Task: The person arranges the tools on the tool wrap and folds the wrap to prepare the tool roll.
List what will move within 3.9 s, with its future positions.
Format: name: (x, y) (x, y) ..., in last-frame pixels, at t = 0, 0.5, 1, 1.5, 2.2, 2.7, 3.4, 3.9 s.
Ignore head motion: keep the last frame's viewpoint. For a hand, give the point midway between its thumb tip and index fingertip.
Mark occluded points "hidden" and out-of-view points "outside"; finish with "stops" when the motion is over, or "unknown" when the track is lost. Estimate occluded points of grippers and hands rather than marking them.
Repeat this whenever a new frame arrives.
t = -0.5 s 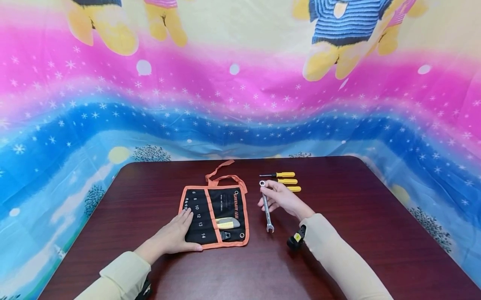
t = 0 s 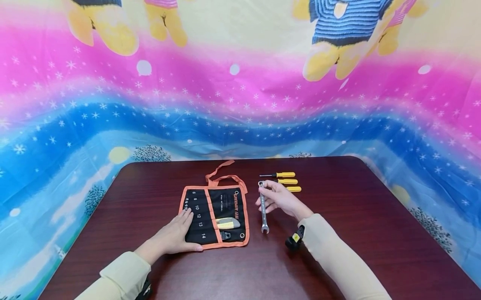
silver combination wrench: (263, 208) (258, 204) (249, 200) (242, 202) (236, 206) (232, 210) (226, 214) (223, 213)
right hand: (262, 192) (261, 189) (260, 188) (256, 193) (250, 200) (246, 207) (242, 212) (238, 210)

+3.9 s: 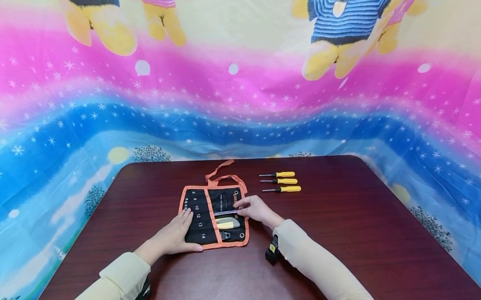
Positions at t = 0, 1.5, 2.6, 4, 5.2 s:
right hand: (238, 210) (228, 208) (264, 171) (295, 175) (293, 186)

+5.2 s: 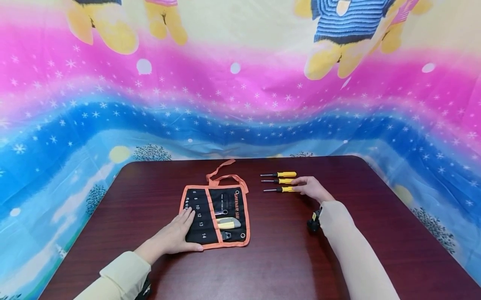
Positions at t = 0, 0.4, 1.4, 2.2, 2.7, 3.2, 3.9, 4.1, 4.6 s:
yellow-handled screwdriver: (284, 189) (284, 190) (283, 186) (266, 183) (252, 187) (242, 194) (236, 201) (235, 202) (228, 204)
right hand: (295, 187) (295, 189) (294, 187) (277, 184) (265, 187) (256, 195) (250, 200) (248, 201) (241, 203)

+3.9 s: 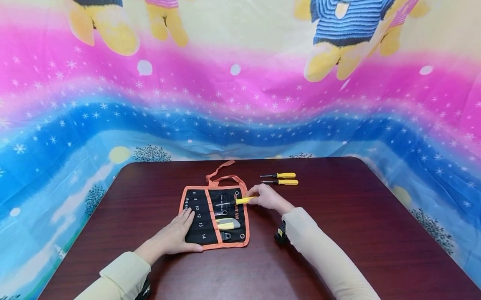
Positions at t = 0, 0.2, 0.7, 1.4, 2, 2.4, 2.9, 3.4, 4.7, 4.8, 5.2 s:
yellow-handled screwdriver: (236, 202) (234, 202) (227, 205) (222, 205) (222, 206) (219, 206) stops
right hand: (249, 201) (247, 202) (240, 203) (233, 202) (232, 202) (230, 203) (227, 203) (226, 201) (281, 159) (285, 160) (291, 168)

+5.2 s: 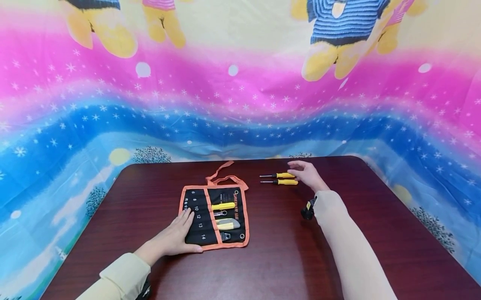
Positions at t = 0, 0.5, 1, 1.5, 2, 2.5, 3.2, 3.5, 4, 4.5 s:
yellow-handled screwdriver: (280, 182) (280, 182) (280, 182) (279, 182) (279, 182) (275, 178) (260, 172) (254, 174) (242, 182) (235, 191)
right hand: (291, 168) (291, 176) (291, 179) (292, 182) (292, 185) (288, 180) (273, 176) (267, 177) (256, 185) (249, 192)

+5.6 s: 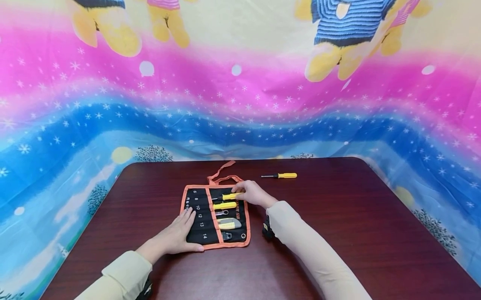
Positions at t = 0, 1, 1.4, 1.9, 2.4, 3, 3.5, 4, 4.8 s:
right hand: (235, 195) (227, 197) (224, 198) (225, 198) (226, 194) (246, 169) (268, 158) (283, 164) (288, 172)

